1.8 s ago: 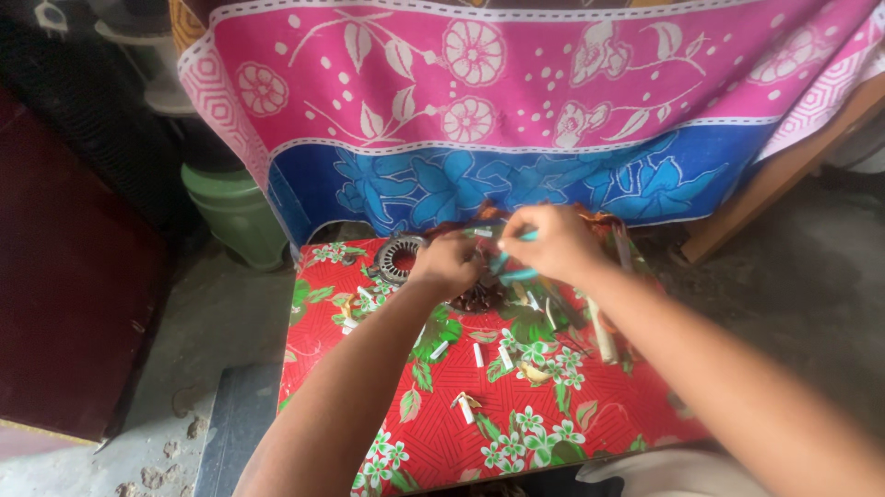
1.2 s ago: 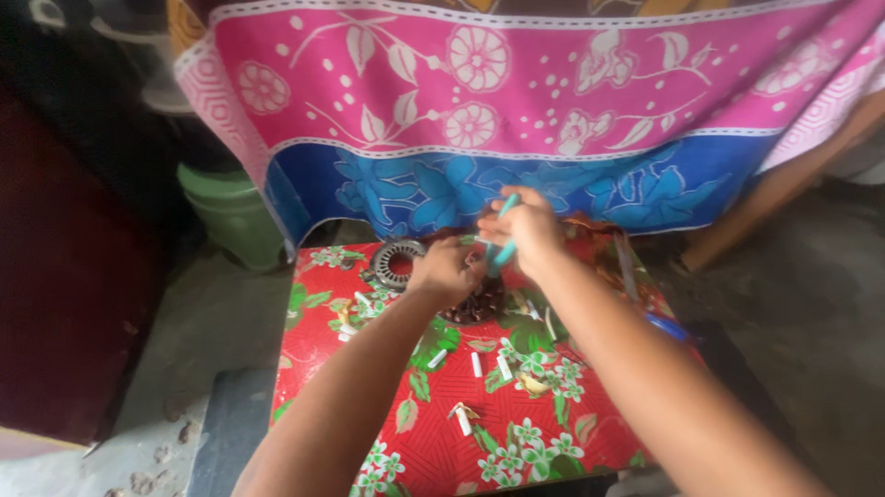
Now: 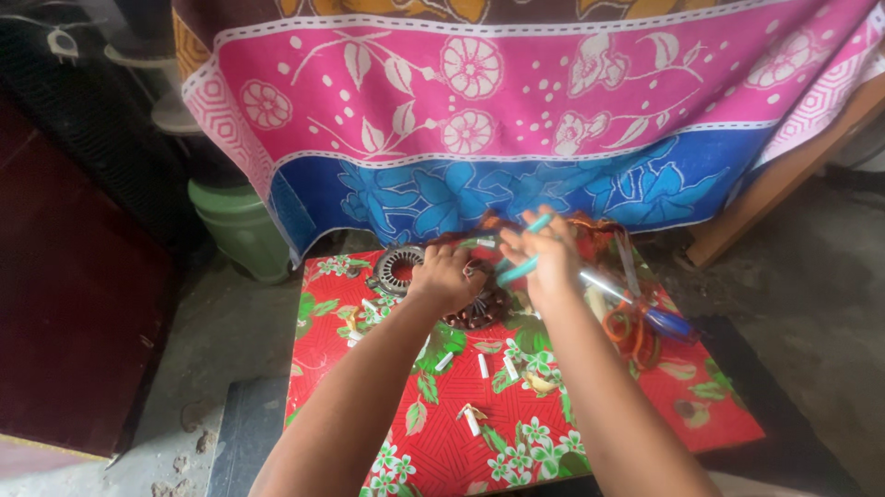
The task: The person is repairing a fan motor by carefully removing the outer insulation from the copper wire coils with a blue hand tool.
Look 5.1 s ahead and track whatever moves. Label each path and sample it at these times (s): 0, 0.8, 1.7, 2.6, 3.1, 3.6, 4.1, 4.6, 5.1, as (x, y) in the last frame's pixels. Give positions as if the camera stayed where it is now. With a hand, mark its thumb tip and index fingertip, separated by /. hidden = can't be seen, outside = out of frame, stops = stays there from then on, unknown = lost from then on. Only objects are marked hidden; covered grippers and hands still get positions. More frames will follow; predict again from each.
teal-handled pliers: (514, 262) (512, 269) (517, 287) (506, 279) (551, 214) (629, 235) (615, 245) (621, 250) (551, 245)
left hand: (482, 277)/(466, 248) (485, 279)/(464, 250) (484, 280)/(466, 257) (480, 272)/(463, 257) (474, 299)/(473, 245) (461, 327)/(466, 321) (473, 294)/(477, 292) (479, 279)/(489, 264) (468, 321)/(474, 295)
right hand: (530, 235)/(541, 211) (531, 220)/(569, 210) (560, 244)/(568, 251) (528, 247)/(549, 230) (553, 150)/(556, 131) (578, 187)/(571, 182) (565, 202)/(561, 201) (568, 210)/(565, 206) (529, 194)/(524, 196)

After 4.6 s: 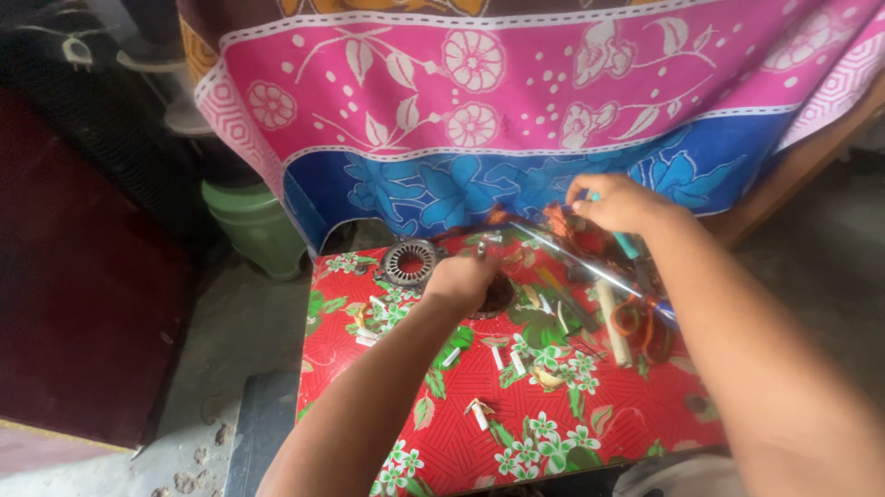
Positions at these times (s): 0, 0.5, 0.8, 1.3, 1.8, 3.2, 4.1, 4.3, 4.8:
teal-handled pliers: (626, 244) (556, 241) (540, 268) (550, 263) (549, 263) (496, 253) (486, 254) stops
left hand: (484, 276)/(494, 260) (474, 318)/(479, 292) (466, 332)/(479, 287) (465, 326)/(472, 288) (468, 327)/(468, 290) (466, 338)/(447, 252) stops
right hand: (572, 205)/(570, 202) (533, 190)/(528, 192) (504, 234)/(502, 238) (546, 250)/(532, 236) (546, 253)/(527, 236) (498, 196)/(516, 176) (491, 183)/(487, 199) (486, 185)/(485, 201) (483, 193)/(484, 196)

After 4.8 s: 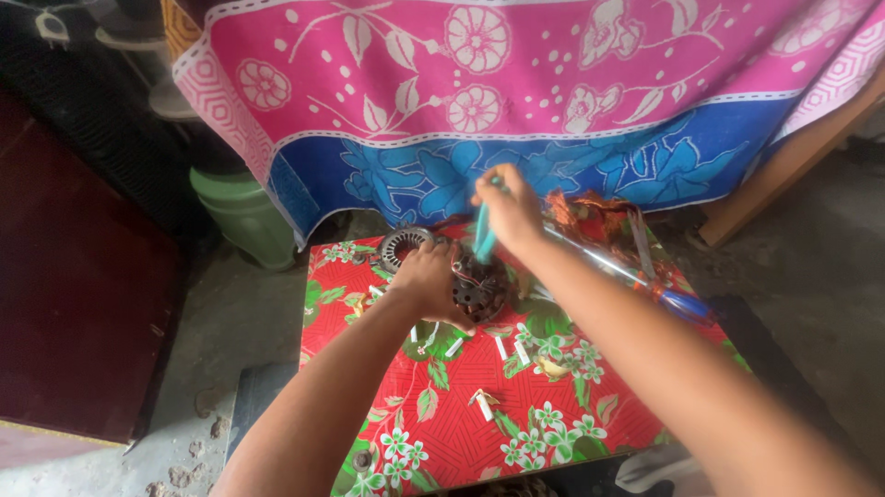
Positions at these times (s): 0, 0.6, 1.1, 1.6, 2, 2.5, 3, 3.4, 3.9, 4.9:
teal-handled pliers: (484, 242) (481, 247) (486, 255) (480, 251) (489, 238) (534, 244) (547, 307) stops
copper-wound motor stator with shaft: (478, 291) (478, 288) (477, 286) (475, 288) (476, 288) (464, 285) stops
left hand: (469, 335)/(449, 244) (474, 331)/(451, 243) (479, 326)/(446, 259) (471, 330)/(450, 257) (468, 333)/(453, 244) (468, 257)/(456, 251) (474, 230)/(472, 230) (460, 216)/(453, 218) (483, 271)/(474, 256) (469, 267)/(455, 260)
right hand: (482, 182)/(483, 185) (477, 190)/(494, 153) (487, 194)/(487, 197) (467, 192)/(476, 206) (496, 154)/(501, 182) (510, 172)/(518, 192) (460, 257)/(453, 231) (458, 253)/(460, 245) (467, 237)/(471, 233) (525, 85)/(516, 96)

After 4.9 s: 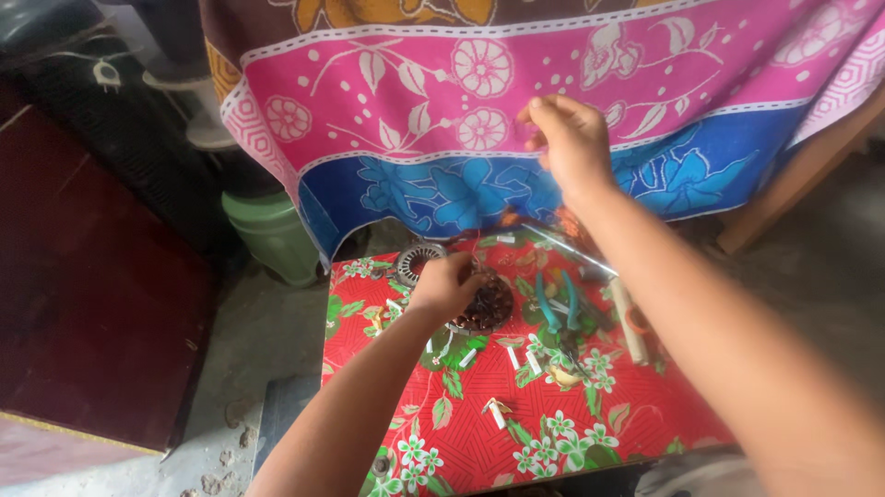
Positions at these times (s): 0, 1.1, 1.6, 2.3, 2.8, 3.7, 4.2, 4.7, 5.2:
left hand: (484, 278)/(471, 272) (489, 273)/(485, 260) (482, 263)/(482, 256) (482, 253)/(480, 247) (485, 281)/(487, 252) (483, 269)/(480, 256) (485, 264)/(490, 247) (487, 264)/(489, 259) (487, 263)/(486, 252)
right hand: (533, 105)/(525, 115) (491, 196)/(492, 191) (603, 266)/(590, 251) (490, 253)/(479, 243) (487, 234)/(486, 232) (481, 233)/(479, 249) (485, 218)/(484, 229) (476, 244)/(469, 236) (480, 235)/(481, 233)

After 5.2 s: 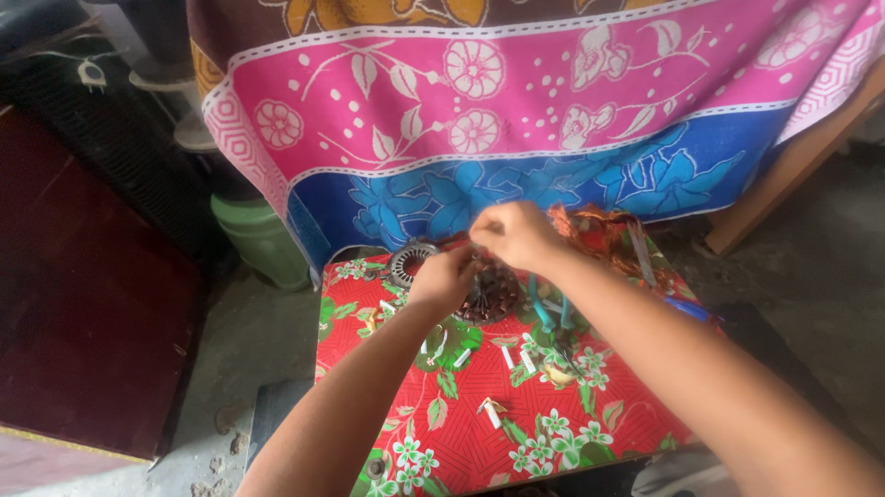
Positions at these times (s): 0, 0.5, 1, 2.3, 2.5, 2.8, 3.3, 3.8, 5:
teal-handled pliers: (555, 318) (555, 318) (555, 318) (555, 318) (555, 318) (555, 318) (555, 318) (555, 318) (536, 282)
left hand: (481, 265)/(480, 253) (474, 265)/(474, 255) (480, 268)/(481, 255) (478, 276)/(475, 260) (487, 285)/(473, 271) (487, 290)/(468, 265) (483, 294)/(483, 281) (490, 294)/(475, 277) (461, 236)/(452, 238)
right hand: (474, 237)/(475, 234) (477, 233)/(468, 241) (474, 224)/(468, 234) (473, 240)/(478, 254) (468, 236)/(471, 250) (461, 243)/(460, 260) (454, 250)/(457, 266) (453, 276)/(468, 287) (541, 293)/(533, 276)

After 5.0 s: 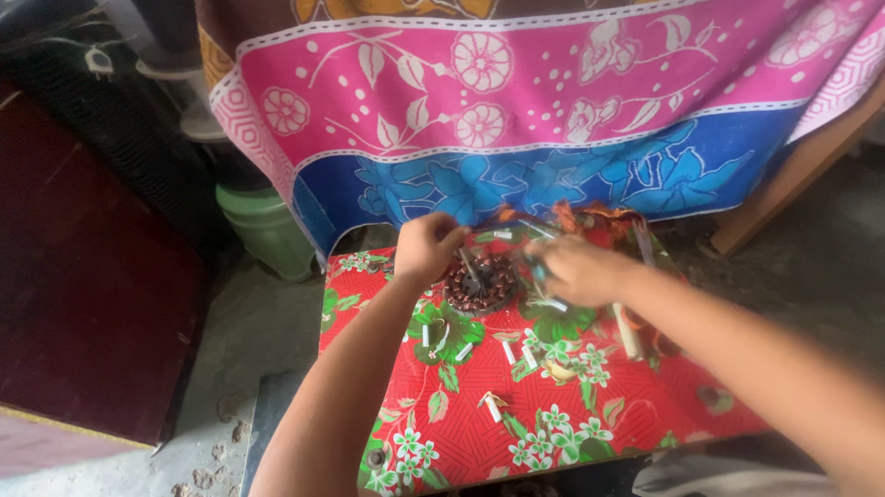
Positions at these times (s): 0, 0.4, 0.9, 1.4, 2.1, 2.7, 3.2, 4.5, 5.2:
teal-handled pliers: (541, 277) (536, 231) (513, 235) (504, 234) (532, 238) (541, 245) (520, 272) (512, 285) (513, 272)
left hand: (466, 231)/(457, 233) (465, 227)/(458, 229) (465, 229)/(456, 228) (463, 228)/(453, 228) (457, 244)/(465, 228) stops
right hand: (546, 290)/(538, 273) (556, 236)/(541, 212) (538, 243)/(520, 235) (528, 244)/(513, 233) (553, 247)/(530, 220) (564, 255)/(541, 232) (543, 292)/(524, 296) (527, 311)/(509, 310) (528, 284)/(516, 297)

